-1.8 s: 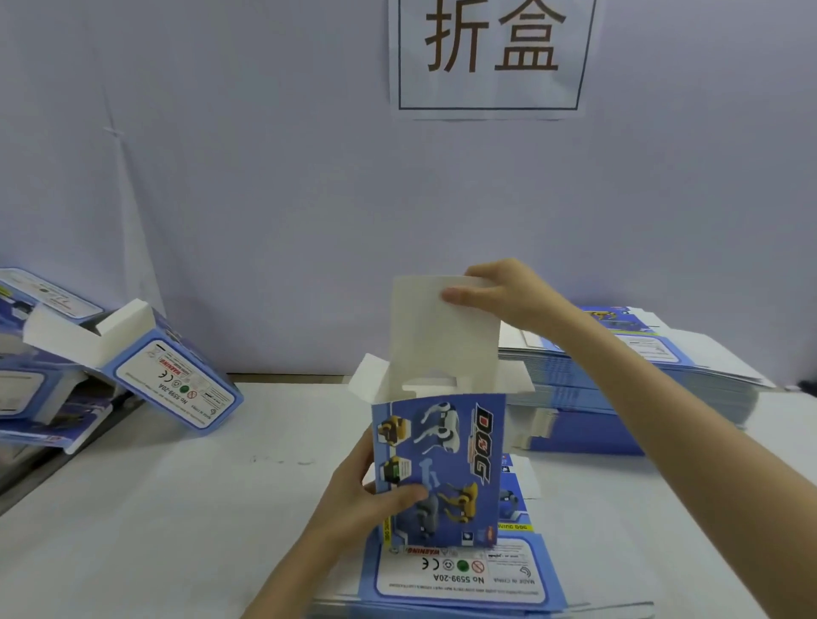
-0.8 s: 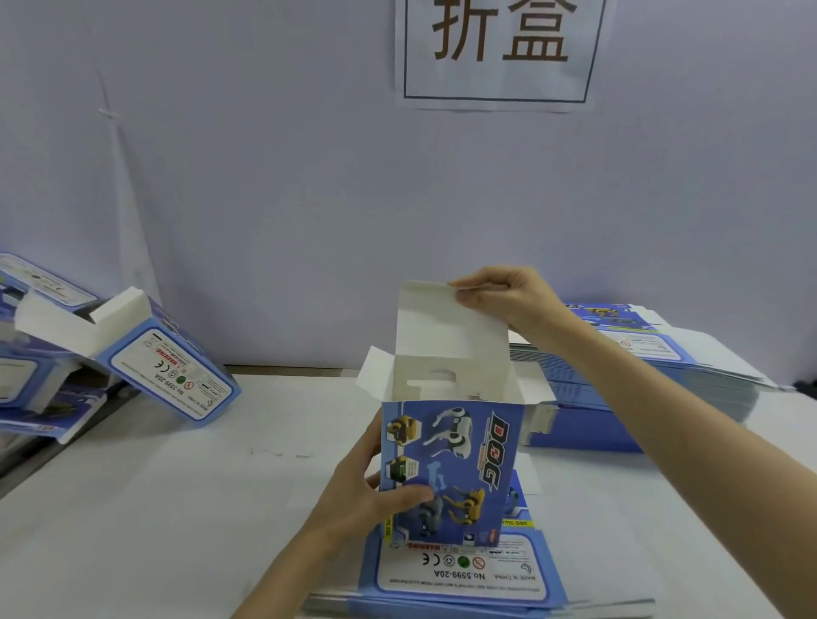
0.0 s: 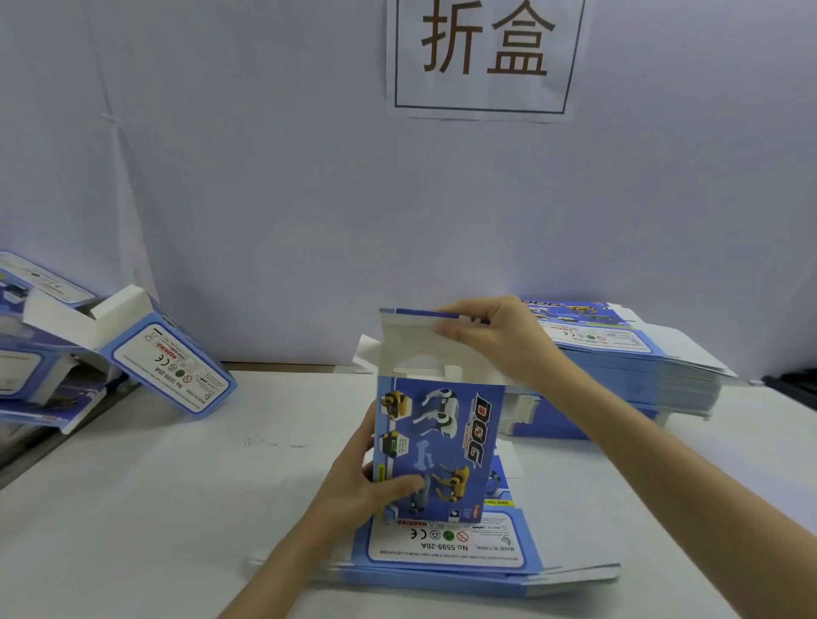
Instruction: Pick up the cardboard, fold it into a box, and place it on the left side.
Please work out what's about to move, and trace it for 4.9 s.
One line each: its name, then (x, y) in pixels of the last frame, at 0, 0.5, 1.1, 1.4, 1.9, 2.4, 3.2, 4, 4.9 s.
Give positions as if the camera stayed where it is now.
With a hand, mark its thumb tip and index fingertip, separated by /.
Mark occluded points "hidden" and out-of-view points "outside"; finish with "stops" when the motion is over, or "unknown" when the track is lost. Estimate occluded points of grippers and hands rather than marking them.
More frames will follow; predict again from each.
blue robot dog toy box: (438, 431) (429, 298) (422, 299) (425, 300) (358, 315) (315, 334) outside hidden hidden
blue robot dog toy box: (156, 357) (156, 357) (156, 357) (156, 357) (156, 357) (156, 357) (156, 357) outside hidden
blue robot dog carton with window: (447, 541) (447, 541) (447, 541) (447, 541) (447, 541) (413, 483) (296, 418) (297, 420) (401, 511)
left hand: (421, 478)/(394, 412) (399, 331)/(407, 326) (382, 327)/(393, 346) (388, 329)/(397, 339) (324, 318)/(331, 337) (276, 335)/(290, 349) outside outside (348, 475)/(320, 462)
right hand: (437, 321)/(427, 308) (468, 333)/(486, 272) (453, 348)/(480, 281) (464, 355)/(484, 285) (412, 428)/(410, 418) (400, 560)/(396, 521) (251, 497)/(254, 474) (262, 505)/(261, 457) (376, 583)/(369, 534)

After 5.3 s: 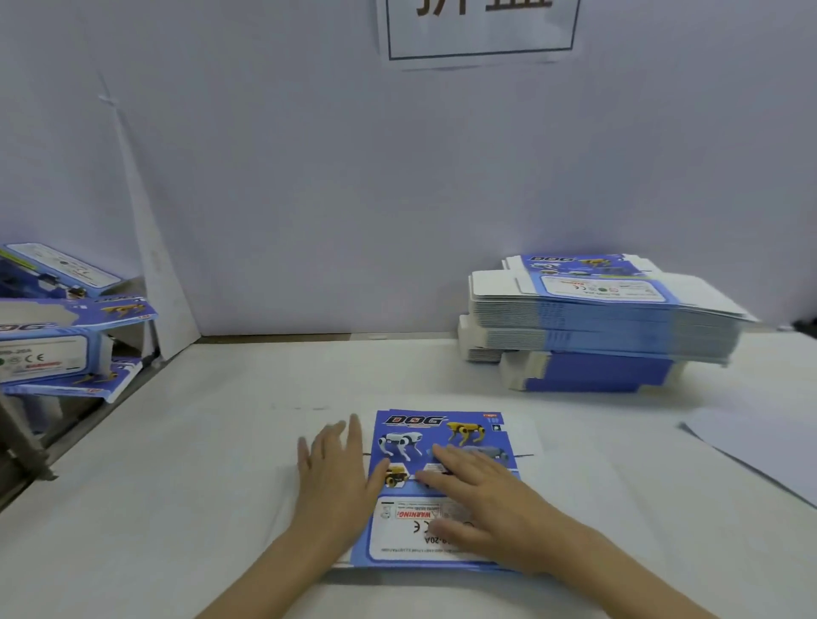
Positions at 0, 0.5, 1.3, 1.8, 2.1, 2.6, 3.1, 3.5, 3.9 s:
blue robot dog carton with window: (440, 491) (452, 491) (446, 268) (441, 311) (452, 316) (445, 323) (457, 316) (455, 313) (392, 271)
left hand: (389, 450)/(358, 403) outside/(443, 564) (369, 260)/(351, 211) (376, 289)/(362, 260) (416, 306)/(397, 267) (392, 325)/(373, 303) (405, 320)/(379, 290) (402, 310)/(368, 276) (444, 299)/(429, 269)
right hand: (425, 521)/(410, 468) (493, 400)/(471, 399) (518, 253)/(523, 227) (492, 278)/(500, 254) (463, 293)/(454, 281) (480, 306)/(467, 301) (503, 288)/(489, 287) (507, 285)/(488, 274) (428, 319)/(396, 286)

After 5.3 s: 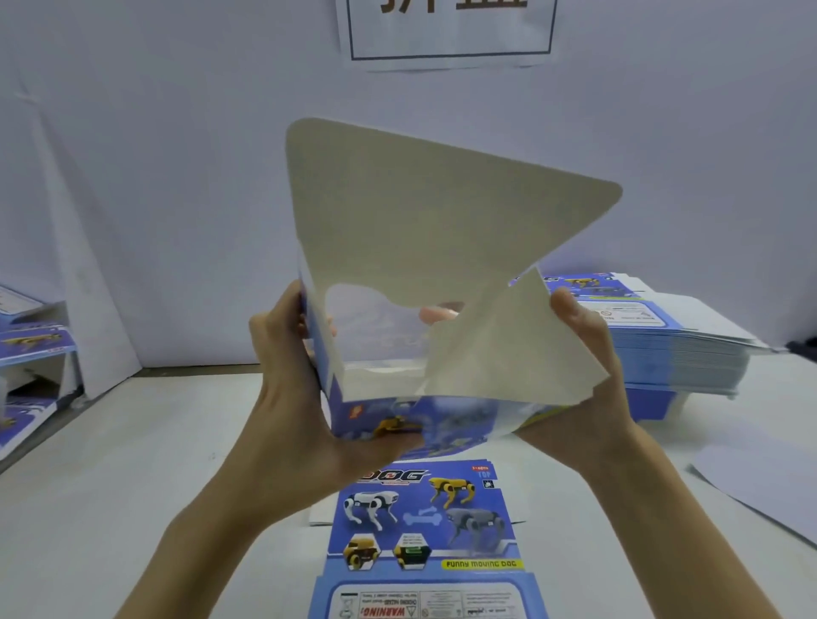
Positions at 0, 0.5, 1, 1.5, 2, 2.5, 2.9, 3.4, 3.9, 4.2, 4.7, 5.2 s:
blue robot dog carton with window: hidden (439, 348) (396, 336) (413, 344) (423, 347) (411, 369) (373, 379) (410, 384) (378, 342) (369, 346) (366, 346) (348, 345)

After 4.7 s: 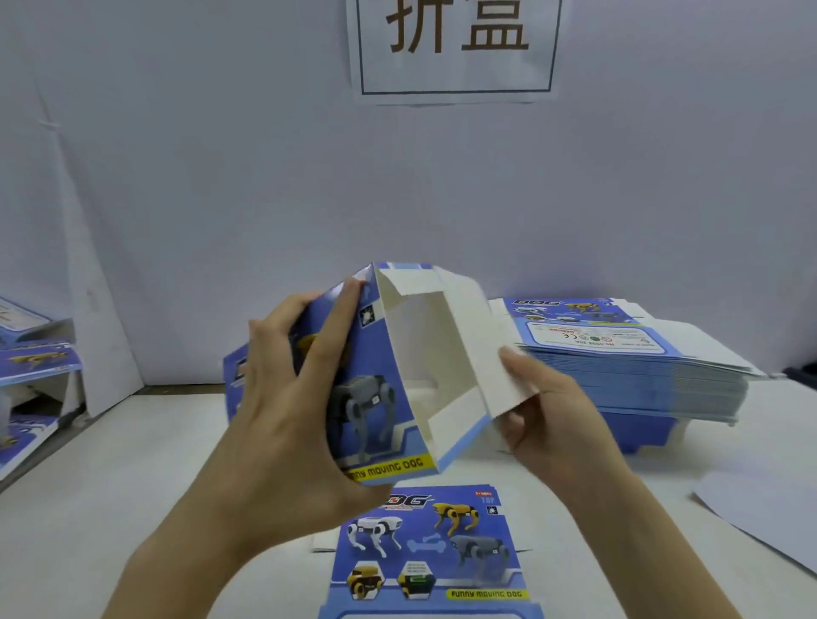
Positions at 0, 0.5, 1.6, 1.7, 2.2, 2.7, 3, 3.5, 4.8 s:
blue robot dog carton with window: (377, 373) (360, 373) (365, 381) (354, 383) (340, 383) (339, 392) (355, 390) (355, 403) (426, 515)
left hand: (433, 478)/(368, 274) (400, 479)/(350, 283) (428, 458)/(370, 296) (437, 460)/(375, 300) (433, 454)/(365, 290) (434, 456)/(369, 292) (430, 466)/(365, 294) (439, 499)/(408, 311) (411, 570)/(377, 434)
right hand: (491, 356)/(479, 346) (529, 328)/(536, 279) (472, 339)/(462, 279) (448, 356)/(434, 287) (424, 384)/(425, 282) (393, 437)/(398, 304) (396, 433)/(394, 307) (386, 454)/(445, 278) (484, 374)/(451, 367)

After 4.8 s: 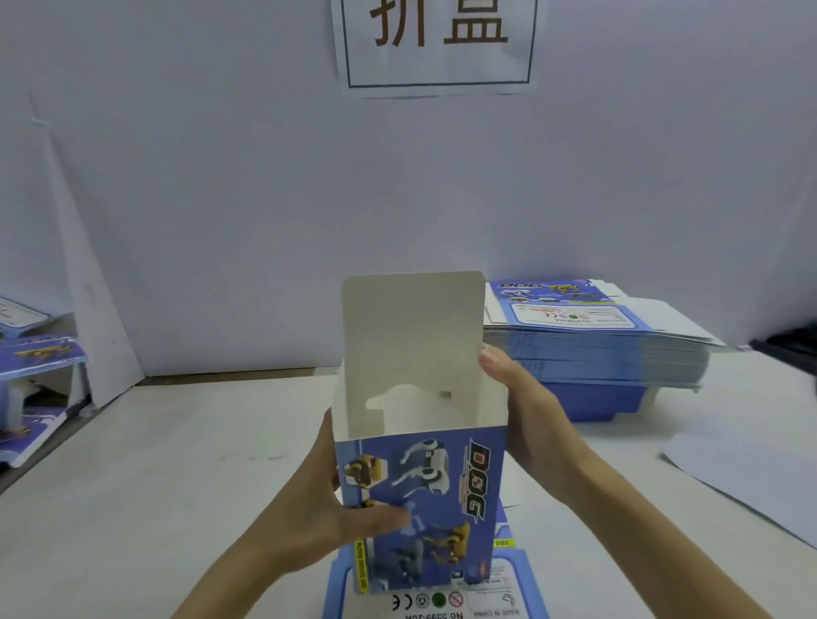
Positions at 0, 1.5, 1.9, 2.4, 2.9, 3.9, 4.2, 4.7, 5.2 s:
blue robot dog carton with window: (421, 472) (402, 495) (417, 484) (422, 482) (404, 479) (403, 484) (340, 398) (349, 295) (345, 295)
left hand: (410, 516)/(375, 407) (399, 526)/(341, 418) (410, 542)/(368, 444) (402, 541)/(370, 452) (406, 537)/(369, 448) (410, 539)/(371, 450) (330, 431)/(332, 397) (331, 331)/(354, 337) (326, 326)/(355, 354)
right hand: (470, 348)/(441, 344) (511, 440)/(495, 400) (452, 277)/(456, 238) (443, 387)/(445, 389) (401, 303)/(397, 300) (393, 304)/(392, 300) (492, 236)/(502, 199) (412, 352)/(441, 266) (413, 362)/(447, 262)

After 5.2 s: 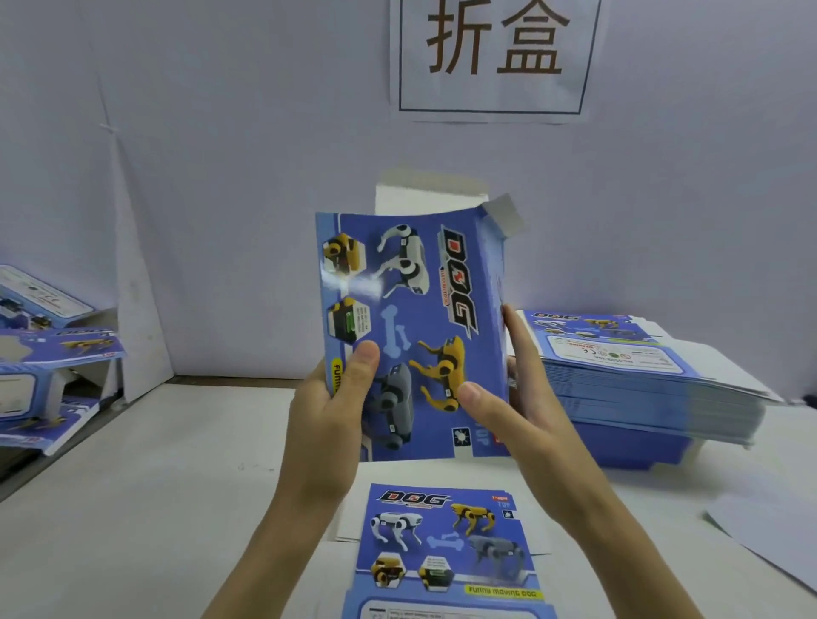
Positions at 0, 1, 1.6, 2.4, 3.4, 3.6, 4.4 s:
blue robot dog carton with window: (415, 332) (451, 345) (489, 350) (472, 385) outside outside outside
left hand: (369, 350)/(391, 378) (437, 405)/(402, 317) (443, 398)/(446, 350) (410, 396)/(426, 401) outside/(70, 252) (245, 306)/(261, 312) (386, 513)/(372, 485)
right hand: (460, 398)/(497, 293) (499, 397)/(483, 324) (519, 368)/(527, 337) (491, 398)/(508, 339) (342, 511)/(346, 473) (376, 494)/(370, 467) (398, 514)/(413, 485)

